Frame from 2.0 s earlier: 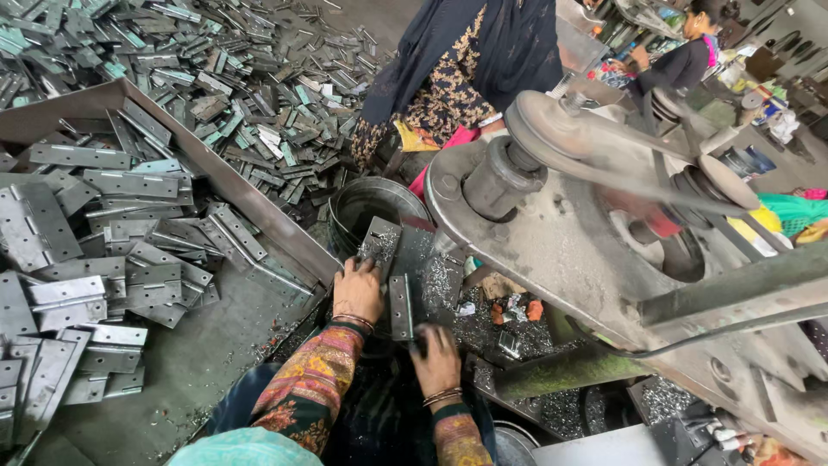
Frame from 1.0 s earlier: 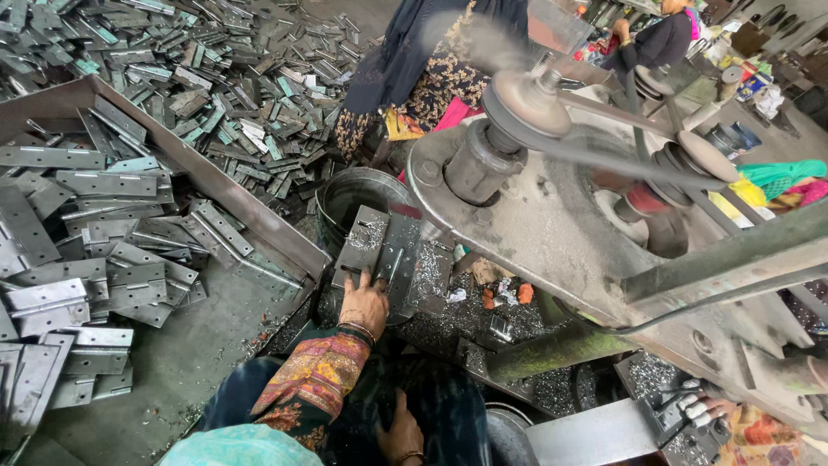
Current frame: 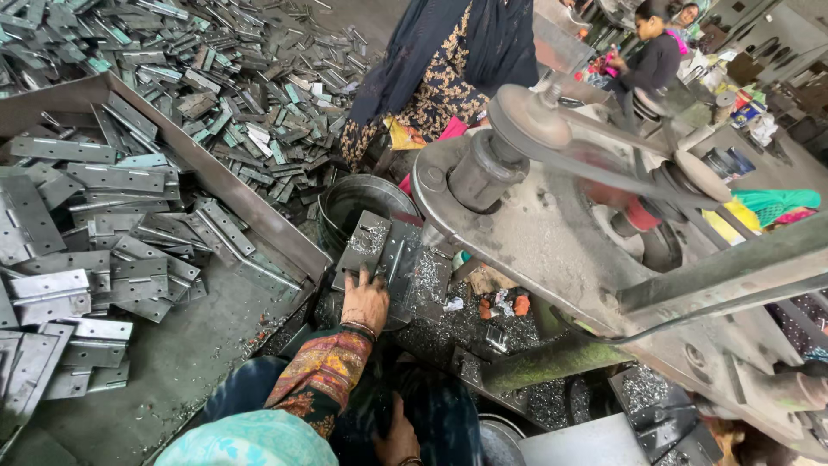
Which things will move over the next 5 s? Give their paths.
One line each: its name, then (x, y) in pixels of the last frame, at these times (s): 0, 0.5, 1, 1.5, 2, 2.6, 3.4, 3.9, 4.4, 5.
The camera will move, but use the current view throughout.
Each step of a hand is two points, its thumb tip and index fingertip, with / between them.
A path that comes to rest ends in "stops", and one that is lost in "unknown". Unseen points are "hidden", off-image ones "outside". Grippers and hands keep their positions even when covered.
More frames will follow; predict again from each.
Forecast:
steel hinge: (392, 263) (395, 254) (399, 253) (398, 241) stops
steel hinge: (270, 273) (270, 273) (270, 273) (270, 273) (252, 264) (238, 287) (215, 336) (209, 306) (377, 294) (396, 281)
left hand: (385, 296)/(380, 289) (389, 284)/(384, 279) (387, 295)/(384, 286) (386, 284)/(387, 266) (300, 268)/(285, 269) (274, 323)/(265, 320) (214, 354)/(205, 316) (210, 320)/(189, 288) (362, 279)/(357, 251) (372, 311)/(374, 296)
right hand: (373, 435)/(397, 389) (366, 437)/(392, 395) (380, 428)/(403, 382) (368, 432)/(393, 390) (390, 419)/(410, 380) (387, 416)/(407, 374) (382, 411)/(403, 372) (378, 413)/(400, 371) (375, 422)/(395, 374) (385, 419)/(406, 376)

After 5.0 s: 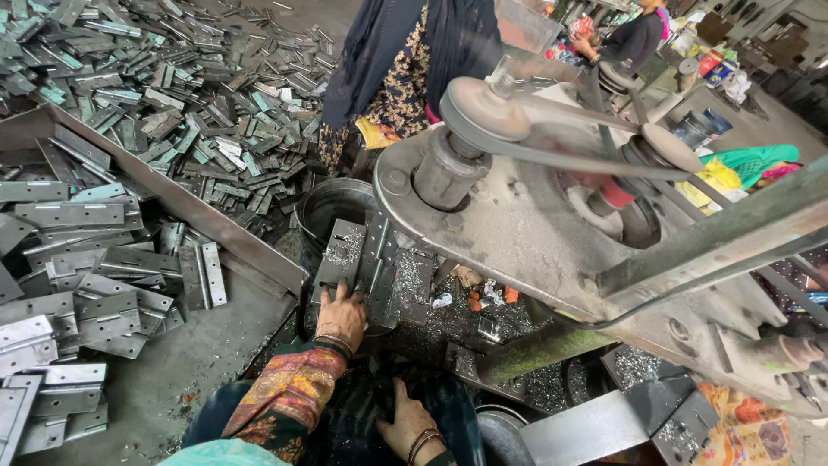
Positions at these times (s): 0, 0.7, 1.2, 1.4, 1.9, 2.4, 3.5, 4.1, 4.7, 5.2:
steel hinge: (376, 290) (373, 281) (367, 266) (370, 269) (374, 259) (371, 256) (377, 247) (380, 244) (368, 298) (373, 305)
left hand: (359, 321)/(360, 304) (361, 318)/(361, 307) (362, 304)/(360, 298) (362, 305)/(360, 293) (373, 288)/(367, 285) (362, 303)/(362, 290) (374, 283)/(369, 264) (367, 282)/(369, 263) (353, 333)/(358, 312) (353, 312)/(357, 297)
right hand: (383, 428)/(402, 381) (374, 441)/(394, 391) (368, 439)/(388, 395) (367, 439)/(388, 395) (376, 437)/(394, 389) (376, 432)/(393, 382) (383, 436)/(400, 384) (374, 446)/(391, 394) (379, 421)/(393, 377) (390, 378)/(410, 357)

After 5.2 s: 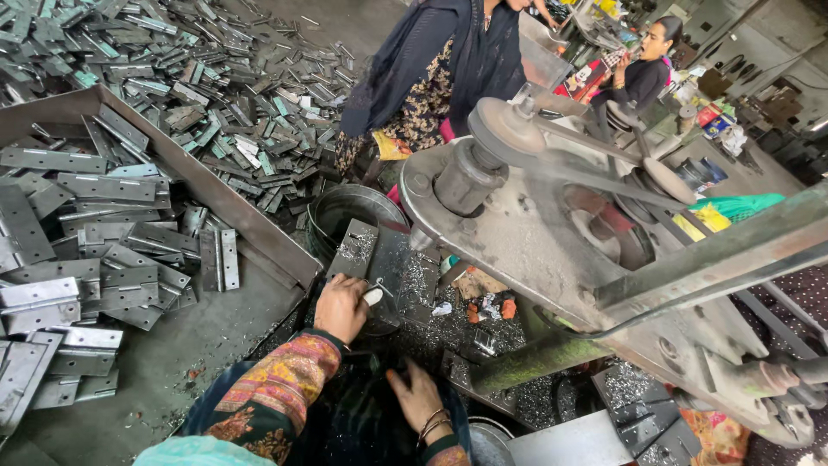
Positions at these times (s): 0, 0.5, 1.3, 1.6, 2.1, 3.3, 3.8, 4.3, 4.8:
steel hinge: (382, 295) (403, 300) (382, 275) (385, 266) (385, 265) (386, 253) (390, 248) (397, 238) (385, 233)
left hand: (360, 301)/(366, 288) (354, 284)/(352, 268) (359, 301)/(361, 296) (357, 298)/(358, 294) (359, 298)/(357, 292) (366, 285)/(365, 283) (369, 287)/(368, 276) (381, 280)/(377, 262) (267, 275)/(261, 270)
right hand: (389, 369)/(409, 352) (425, 324)/(432, 317) (362, 422)/(389, 371) (353, 426)/(380, 384) (363, 421)/(385, 375) (349, 429)/(374, 387) (363, 423)/(387, 377) (357, 427)/(382, 388) (375, 426)/(396, 382)

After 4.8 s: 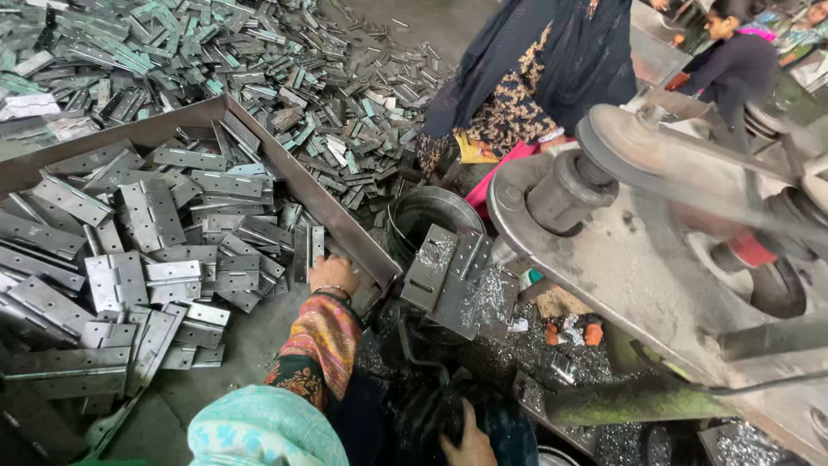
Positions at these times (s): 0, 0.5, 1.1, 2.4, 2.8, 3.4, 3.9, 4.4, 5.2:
steel hinge: (316, 250) (311, 273) (285, 342) (469, 301) (470, 292) (465, 290) (463, 272) (461, 272) (468, 266)
dark steel hinge: (300, 252) (296, 269) (271, 236) stops
left hand: (351, 277)/(345, 271) (323, 324)/(317, 317) (286, 340)/(281, 322) (439, 336)/(443, 312) (441, 325)/(441, 307) (444, 323)/(444, 305) (441, 314)/(441, 299) (451, 296)/(445, 292) (446, 305)/(451, 287)
right hand: (444, 441)/(467, 399) (446, 436)/(465, 390) (440, 428)/(464, 389) (438, 435)/(464, 388) (436, 439)/(462, 396) (436, 442)/(463, 394) (419, 443)/(447, 406) (441, 442)/(460, 395) (439, 438)/(461, 396)

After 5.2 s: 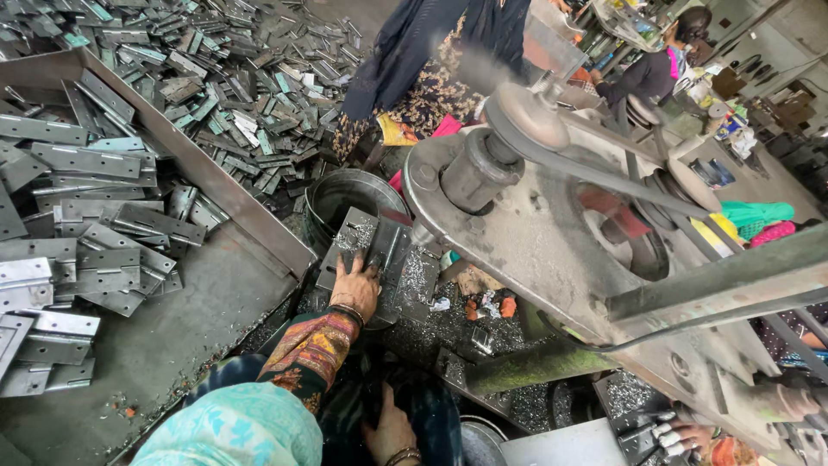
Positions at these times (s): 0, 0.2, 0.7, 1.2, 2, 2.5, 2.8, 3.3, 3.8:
steel hinge: (389, 250) (388, 255) (387, 250) (391, 233) (379, 282) (385, 302) (397, 305) (386, 300) (377, 285)
left hand: (370, 291)/(376, 273) (367, 291)/(371, 276) (370, 288)/(372, 272) (377, 275)/(375, 259) (358, 330)/(362, 315) (369, 311)/(374, 294) (379, 288)/(379, 277) (352, 281)/(360, 261) (368, 335)/(364, 309)
right hand: (365, 426)/(387, 382) (348, 429)/(378, 390) (367, 420)/(389, 374) (350, 432)/(376, 392) (369, 417)/(390, 372) (366, 399)/(395, 358) (415, 337)/(425, 323) (397, 339)/(407, 315) (376, 374)/(391, 342)

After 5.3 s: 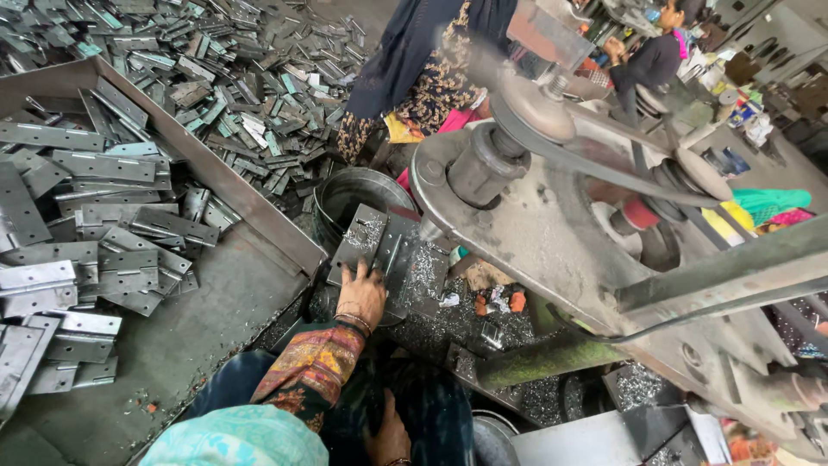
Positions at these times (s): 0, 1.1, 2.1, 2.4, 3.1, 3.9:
steel hinge: (392, 256) (397, 251) (410, 243) stops
left hand: (383, 293)/(379, 283) (384, 288)/(381, 275) (333, 268)/(323, 259) (194, 305)/(194, 293) (131, 286)/(128, 272) (135, 288)/(132, 272)
right hand: (366, 429)/(391, 387) (372, 430)/(396, 382) (389, 410)/(411, 364) stops

